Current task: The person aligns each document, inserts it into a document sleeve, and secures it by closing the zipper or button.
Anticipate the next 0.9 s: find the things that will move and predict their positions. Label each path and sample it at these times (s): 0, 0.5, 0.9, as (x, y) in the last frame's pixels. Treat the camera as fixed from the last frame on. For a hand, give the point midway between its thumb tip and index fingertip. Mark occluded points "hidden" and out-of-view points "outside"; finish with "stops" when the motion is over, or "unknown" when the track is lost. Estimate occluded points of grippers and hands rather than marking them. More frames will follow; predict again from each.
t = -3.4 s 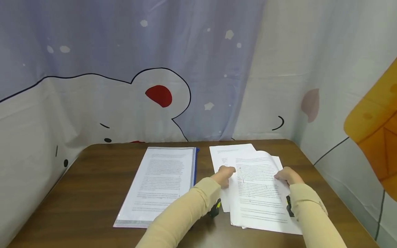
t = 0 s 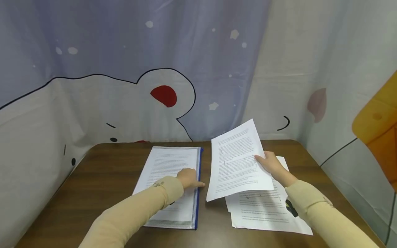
printed paper sheet: (238, 162) (238, 171) (239, 177)
right hand: (251, 153) (248, 158) (246, 162)

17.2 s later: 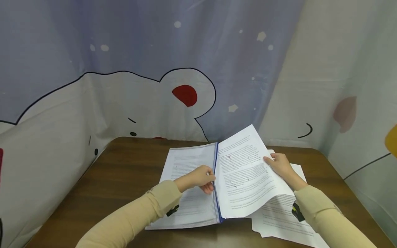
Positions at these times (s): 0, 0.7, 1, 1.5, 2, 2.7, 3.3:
printed paper sheet with red marks: (247, 173) (239, 174) (230, 176) (222, 179) (216, 179) (214, 178) hidden
right hand: (262, 157) (253, 162) (244, 162) (241, 166) (237, 169) (237, 168) unknown

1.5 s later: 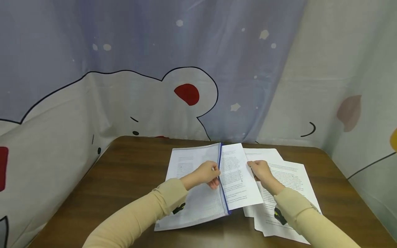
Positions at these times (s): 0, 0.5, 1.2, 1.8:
printed paper sheet with red marks: (225, 178) (218, 178) (217, 177) hidden

